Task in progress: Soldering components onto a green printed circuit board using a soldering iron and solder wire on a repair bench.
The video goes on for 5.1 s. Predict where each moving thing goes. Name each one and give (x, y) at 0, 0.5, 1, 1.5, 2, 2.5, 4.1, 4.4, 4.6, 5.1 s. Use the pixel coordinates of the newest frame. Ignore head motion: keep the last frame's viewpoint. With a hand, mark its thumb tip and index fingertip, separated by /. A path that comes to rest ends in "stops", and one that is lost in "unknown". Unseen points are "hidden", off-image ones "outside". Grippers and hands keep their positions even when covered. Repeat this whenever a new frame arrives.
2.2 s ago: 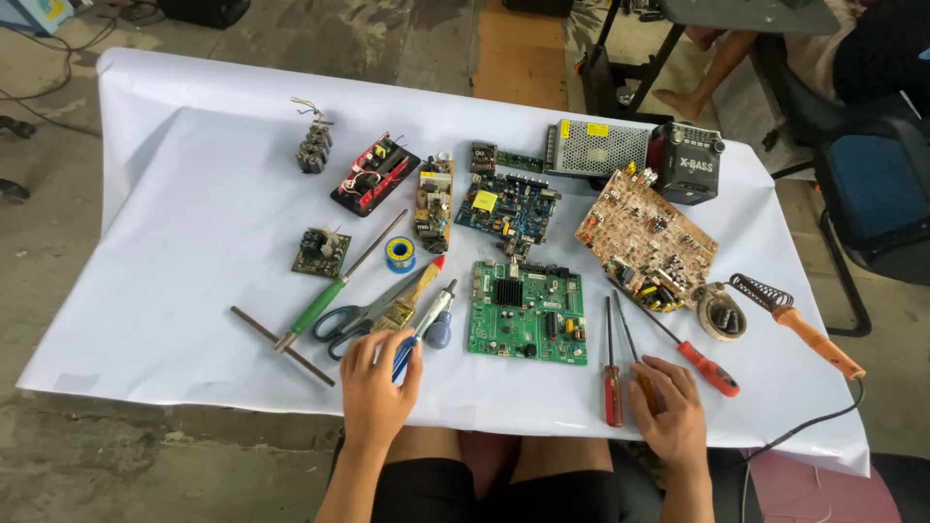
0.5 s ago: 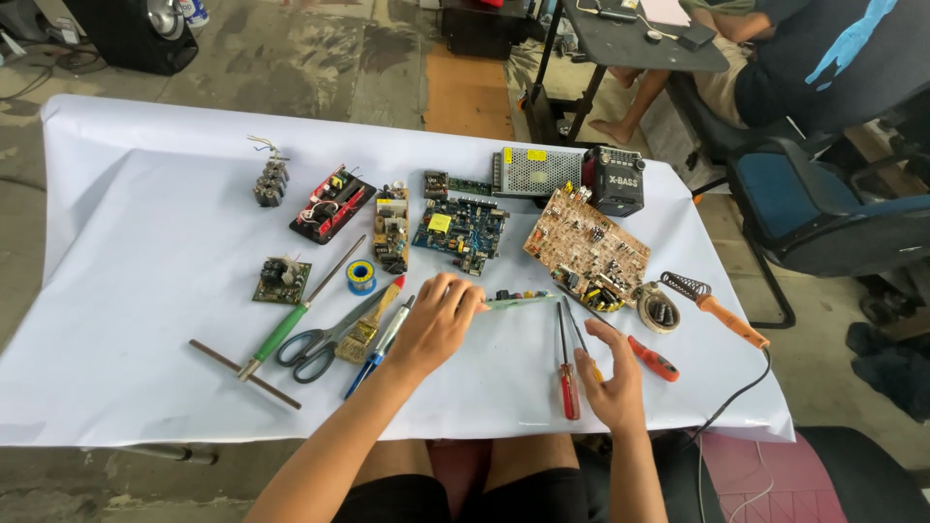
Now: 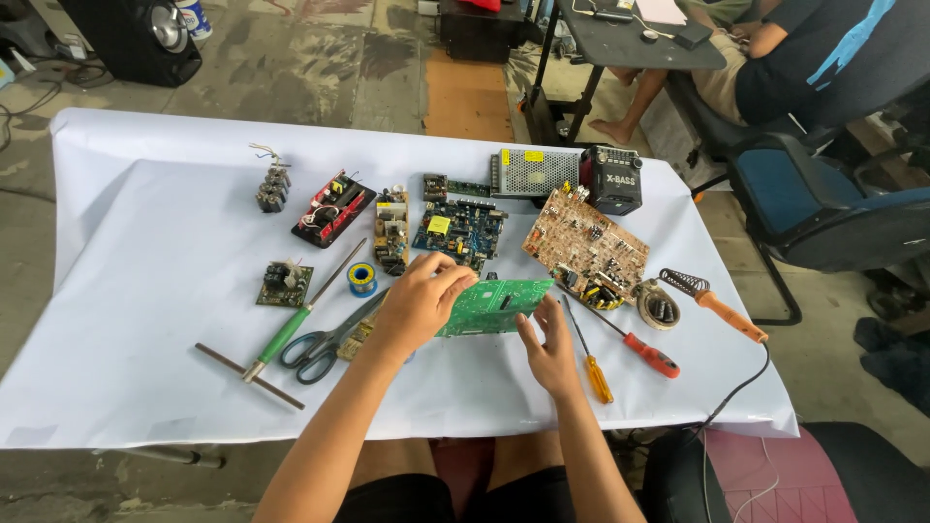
green printed circuit board: (491, 307) (482, 309) (488, 314) (490, 324) stops
left hand: (472, 281)/(470, 278) (448, 301)/(428, 270) (448, 285)/(428, 269) (448, 302)/(437, 275) (469, 323)/(450, 292) (473, 328)/(454, 296) unknown
right hand: (514, 317)/(532, 288) (518, 320)/(527, 302) (535, 327)/(561, 302) (532, 328)/(544, 304) (522, 328)/(538, 313) (517, 329)/(534, 318) (532, 326)/(533, 322) stops

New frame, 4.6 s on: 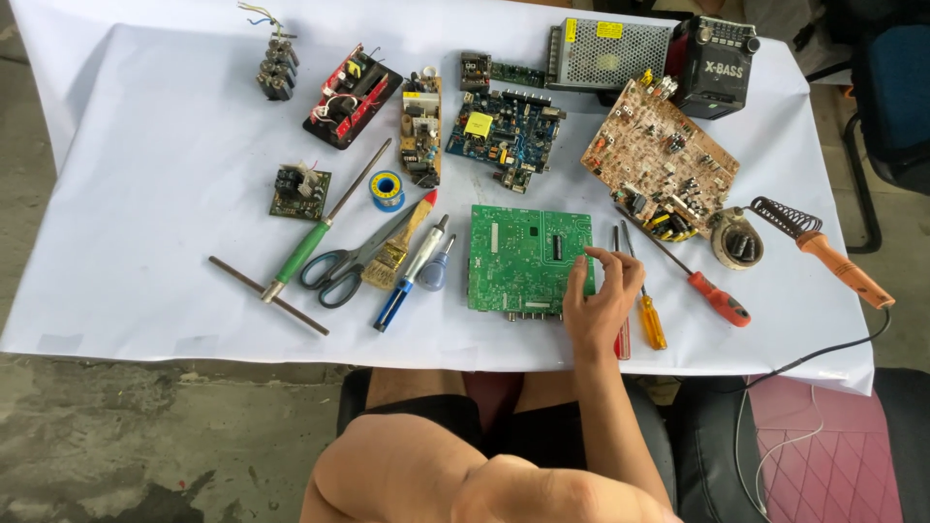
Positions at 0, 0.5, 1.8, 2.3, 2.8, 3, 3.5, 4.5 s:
left hand: (541, 70)/(587, 83) (476, 149)/(520, 159) (445, 254)/(483, 262) unknown
right hand: (584, 260)/(587, 256) (583, 261)/(586, 255) (585, 261)/(589, 255) (586, 261)/(588, 254) (582, 262)/(587, 253) (582, 261)/(586, 252) (579, 262)/(581, 253) (567, 262)/(566, 255)

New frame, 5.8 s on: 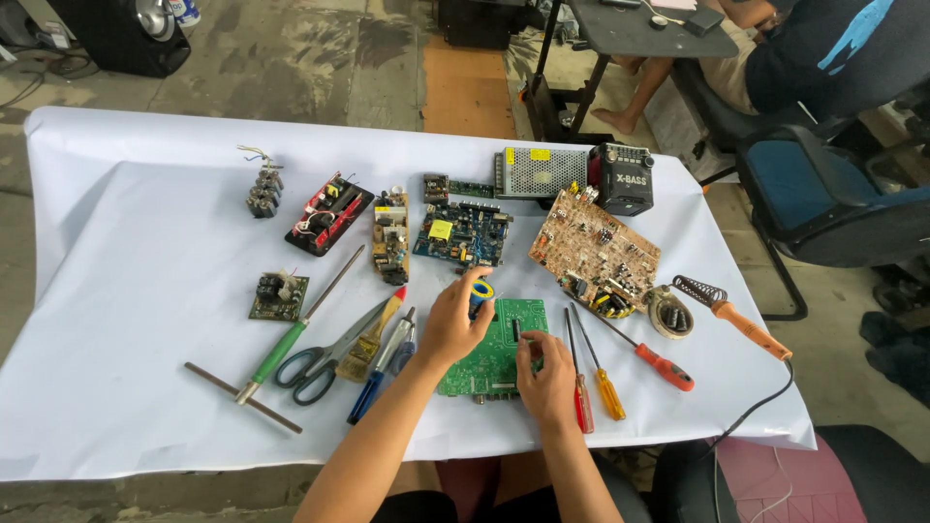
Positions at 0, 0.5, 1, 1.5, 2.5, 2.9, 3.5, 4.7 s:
blue and yellow solder wire spool: (478, 296) (469, 294) (465, 294) (456, 295) stops
orange-handled soldering iron: (741, 323) (741, 323) (741, 323) (741, 323) (785, 373) (627, 366) (597, 360) (620, 364)
left hand: (489, 303)/(492, 272) (477, 300)/(475, 265) (473, 302)/(471, 270) (464, 288)/(457, 267) stops
right hand: (523, 340)/(520, 338) (527, 342)/(525, 337) (537, 342)/(536, 334) (724, 348)/(752, 347) (809, 395)/(805, 381) (582, 405)/(609, 396) (580, 393)/(586, 380) (586, 387)/(604, 374)

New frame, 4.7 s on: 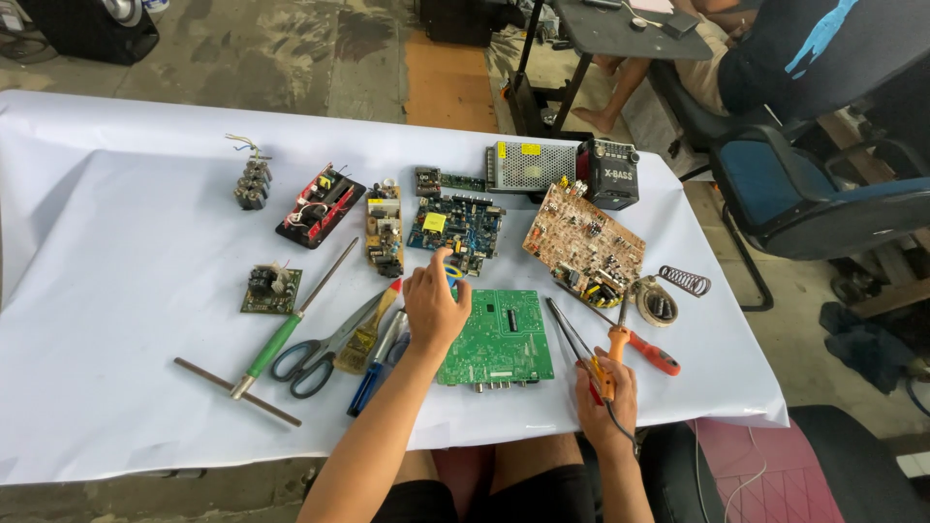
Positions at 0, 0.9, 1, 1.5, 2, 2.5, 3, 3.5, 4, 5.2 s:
blue and yellow solder wire spool: (450, 282) (452, 281) (457, 286) (467, 290) (475, 291) (476, 296) (482, 298) (464, 289) (458, 287) (455, 291)
orange-handled soldering iron: (615, 352) (602, 281) (569, 264) (509, 275) (510, 273) (525, 268) (527, 268) (521, 271) (521, 272) (530, 283)
left hand: (459, 278)/(451, 254) (465, 286)/(465, 254) (468, 292)/(472, 259) (473, 296)/(483, 261) (488, 299)/(475, 254) (490, 301)/(485, 287) (495, 300)/(491, 283) (481, 289)/(469, 273) (469, 284)/(462, 268) (464, 294)/(466, 273)
right hand: (581, 375)/(599, 361) (597, 307)/(602, 295) (569, 278)/(568, 267) (488, 302)/(502, 285) (497, 299)/(503, 283) (508, 287)/(517, 278) (507, 286)/(522, 276) (509, 291)/(513, 281) (515, 288)/(516, 279) (545, 290)/(542, 279)

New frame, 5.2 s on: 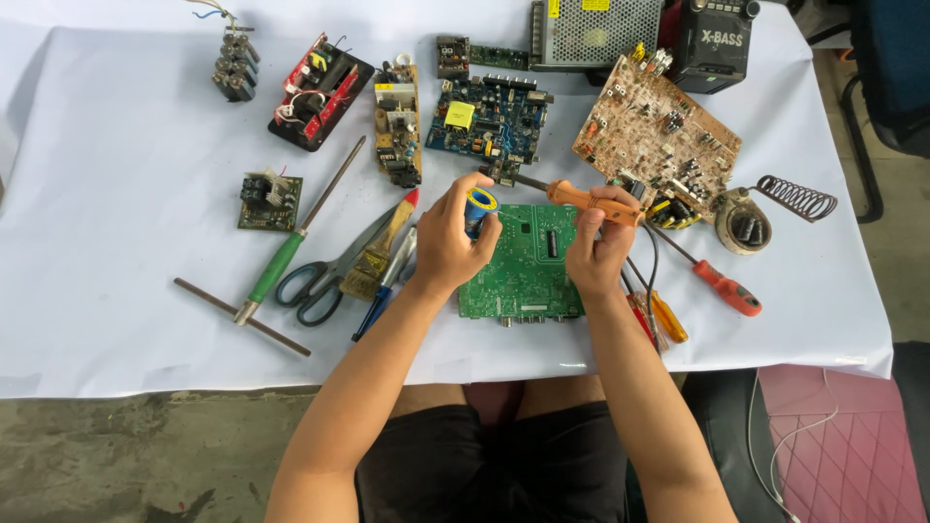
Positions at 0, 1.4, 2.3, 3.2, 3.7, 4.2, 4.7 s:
blue and yellow solder wire spool: (478, 209) (503, 222) (509, 211) (511, 220) (513, 217) (504, 214) (484, 219)
orange-handled soldering iron: (578, 199) (558, 211) (570, 212) (571, 208) (568, 209) (586, 200) (595, 210)
left hand: (489, 213)/(492, 185) (529, 227)/(513, 186) (515, 222)/(503, 176) (534, 236)/(525, 193) (517, 228)/(502, 170) (517, 226)/(500, 169) (492, 234)/(487, 158)
right hand: (597, 209)/(594, 192) (533, 231)/(555, 219) (550, 220)/(568, 221) (550, 217)/(567, 216) (546, 218)/(565, 217) (563, 211)/(584, 205) (611, 203)/(605, 198)

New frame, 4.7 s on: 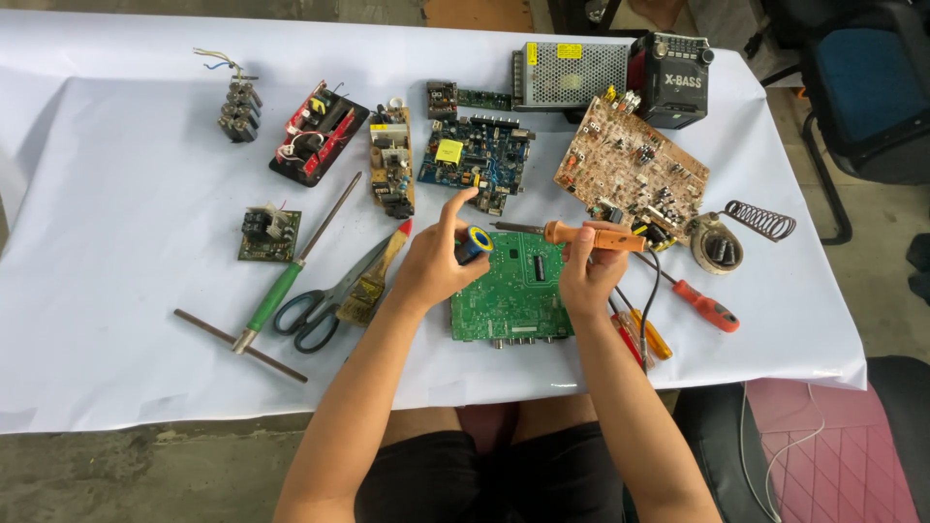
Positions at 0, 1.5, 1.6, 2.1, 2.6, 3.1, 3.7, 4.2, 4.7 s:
left hand: (481, 260)/(475, 190) (487, 267)/(497, 208) stops
right hand: (591, 228)/(585, 224) (614, 222)/(594, 225) (620, 224)/(602, 228) (618, 222)/(599, 228) (612, 220)/(594, 230) (615, 226)/(598, 228) (613, 224)/(598, 224) stops

